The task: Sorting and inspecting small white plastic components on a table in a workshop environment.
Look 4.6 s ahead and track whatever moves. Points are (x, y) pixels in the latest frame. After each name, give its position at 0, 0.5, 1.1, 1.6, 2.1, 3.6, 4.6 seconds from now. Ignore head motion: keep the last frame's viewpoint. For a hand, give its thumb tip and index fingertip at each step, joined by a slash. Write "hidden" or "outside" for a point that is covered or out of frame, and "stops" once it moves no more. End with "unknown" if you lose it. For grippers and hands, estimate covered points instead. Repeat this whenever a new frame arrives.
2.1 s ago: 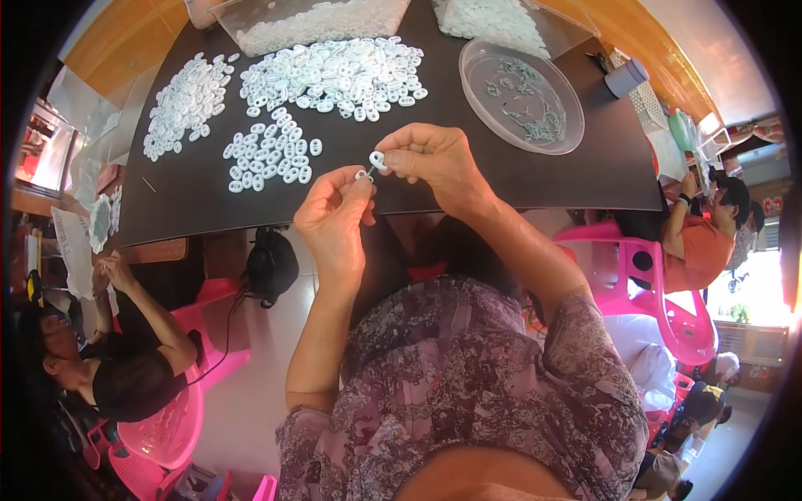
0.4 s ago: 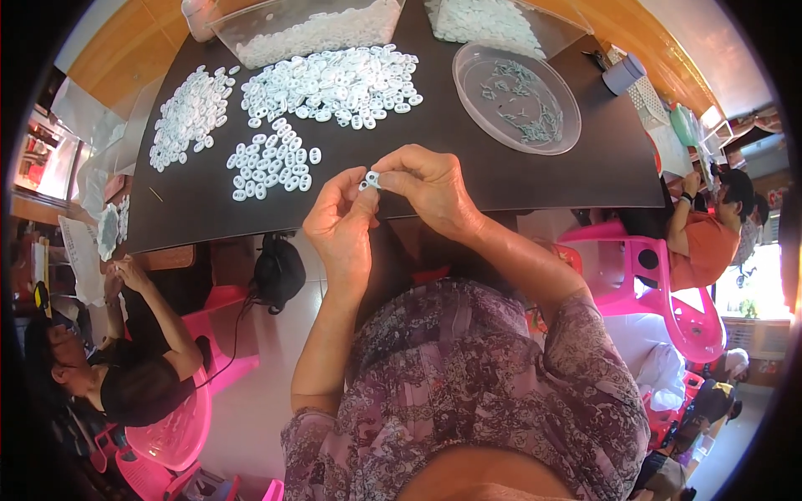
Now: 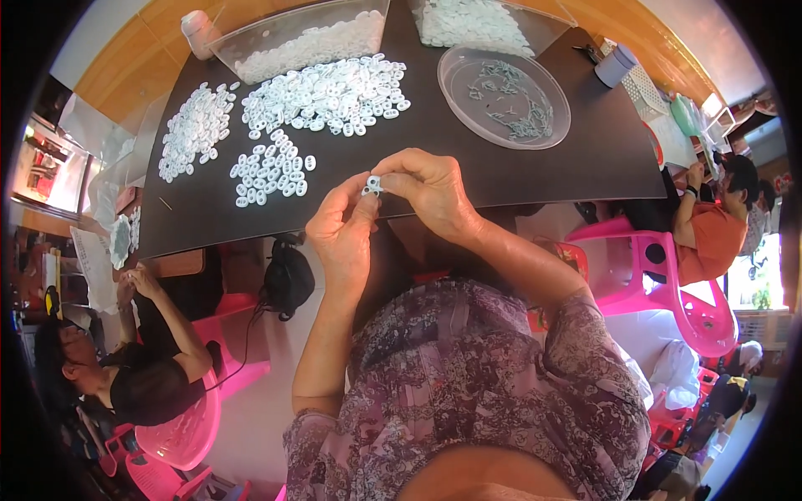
white oval plastic piece: (373, 184) (370, 186) (388, 185) (386, 187) (386, 190) (394, 200) (389, 195)
left hand: (373, 194)/(369, 176) (376, 194)/(369, 173) (378, 190)/(379, 174) (379, 191)/(379, 175) (378, 192)/(378, 177) (383, 208)/(385, 196) (378, 203)/(380, 193)
right hand: (384, 181)/(380, 178) (385, 184)/(378, 180) (393, 203)/(382, 179) (395, 202)/(388, 177) (394, 202)/(393, 176) (393, 209)/(402, 188) (389, 198)/(395, 183)

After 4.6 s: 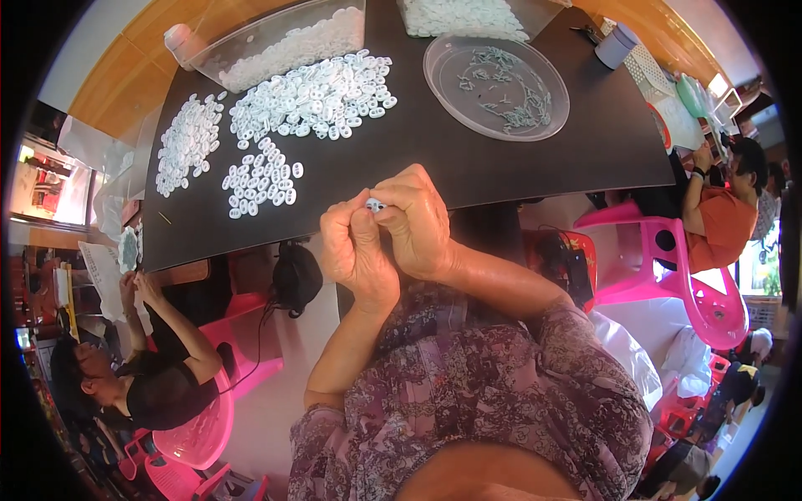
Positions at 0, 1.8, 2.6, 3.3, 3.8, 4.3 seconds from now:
left hand: (364, 215)/(367, 202) (305, 177)/(296, 152) (300, 177)/(293, 155) (298, 179)/(291, 156) (291, 183)/(281, 162) (290, 182)/(282, 161)
right hand: (376, 207)/(380, 194) outside (259, 122)/(254, 114) (266, 126)/(259, 120) (271, 135)/(262, 135) (296, 121)/(286, 122)

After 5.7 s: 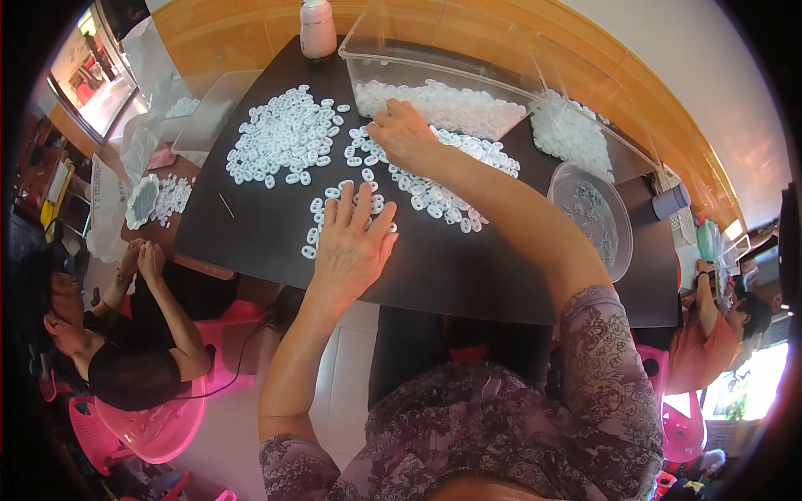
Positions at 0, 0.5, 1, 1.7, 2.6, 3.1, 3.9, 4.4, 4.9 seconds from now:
right hand: (384, 139)/(379, 135) (421, 145)/(408, 144) (415, 141)/(397, 135) (387, 136)/(378, 128) (372, 128)/(367, 126) (355, 130)/(350, 124) (429, 133)/(425, 129) (385, 143)/(381, 142) (374, 146)/(367, 145)

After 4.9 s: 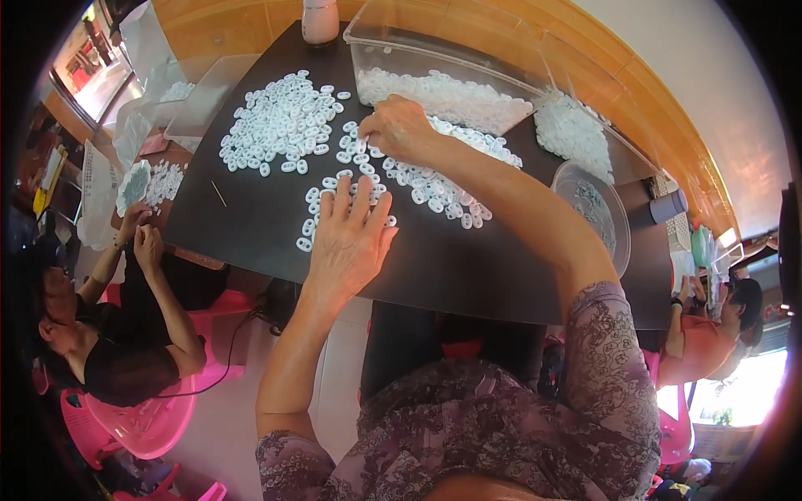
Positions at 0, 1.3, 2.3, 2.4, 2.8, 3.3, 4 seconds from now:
right hand: (375, 135)/(367, 134) (379, 128)/(373, 127) (392, 121)/(392, 122) (392, 122)/(392, 123) (425, 115)/(426, 116) (410, 123)/(407, 122) (395, 122)/(388, 120)

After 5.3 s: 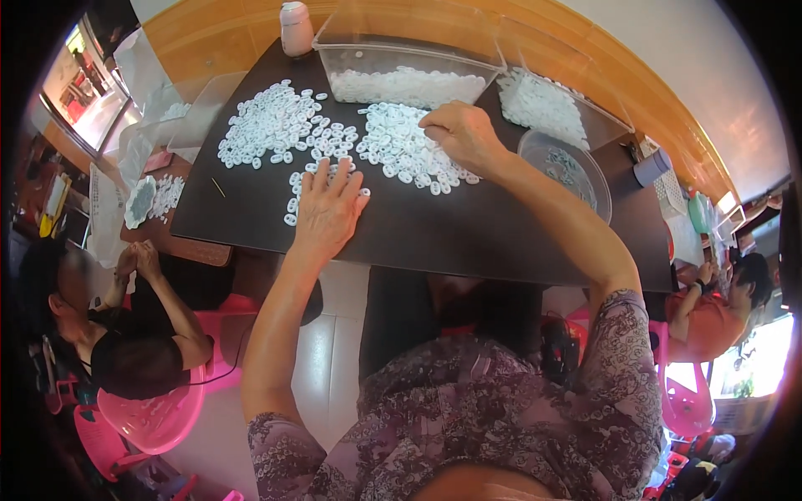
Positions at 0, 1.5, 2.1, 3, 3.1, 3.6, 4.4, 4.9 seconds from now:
large pile of white oval plastic pieces: (411, 147) (435, 148) stops
left hand: (366, 201)/(363, 177) (410, 158)/(396, 142) (441, 163)/(417, 140) (351, 162)/(369, 144) (351, 161)/(371, 143) (350, 158)/(368, 139) (373, 105)/(361, 101) (399, 117)/(385, 117)
right hand: (428, 129)/(424, 128) (523, 236)/(521, 229) (519, 250)/(515, 241) (506, 254)/(502, 245) (502, 255)/(498, 246) (495, 254)/(492, 244) (492, 254)/(488, 245) (489, 253)/(484, 244)

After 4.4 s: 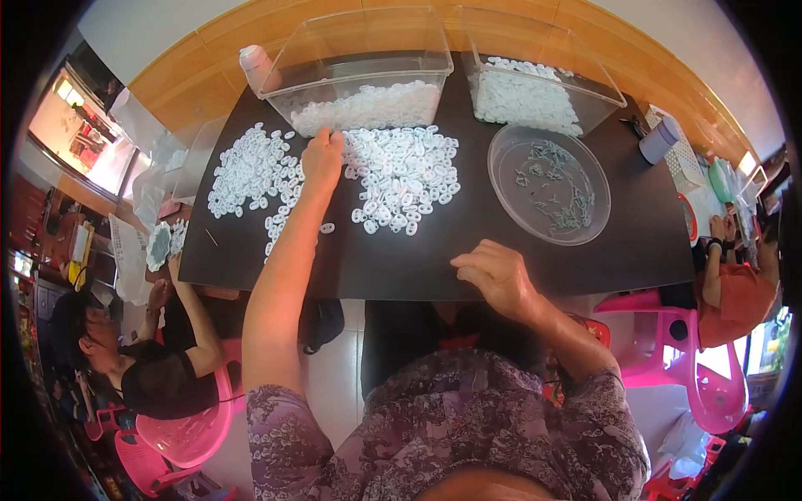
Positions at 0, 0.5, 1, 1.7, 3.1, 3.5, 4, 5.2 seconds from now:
large pile of white oval plastic pieces: (400, 173) (404, 169) (416, 179) (406, 181) stops
white oval plastic piece: hidden hidden hidden hidden (387, 253) (379, 245) (381, 235) (400, 257)
left hand: (336, 132)/(329, 129) (363, 140)/(353, 141) (386, 147)/(373, 141) (388, 196)/(365, 169) (387, 263)/(389, 243) (381, 251)/(379, 243) (381, 242)/(382, 230) (401, 262)/(404, 252)
right hand: (464, 273)/(459, 264) (462, 272)/(456, 263) (465, 279)/(458, 271) (466, 285)/(457, 277) (401, 254)/(403, 251) (408, 253)/(414, 250) (414, 254)/(416, 246) (415, 257)/(411, 256)

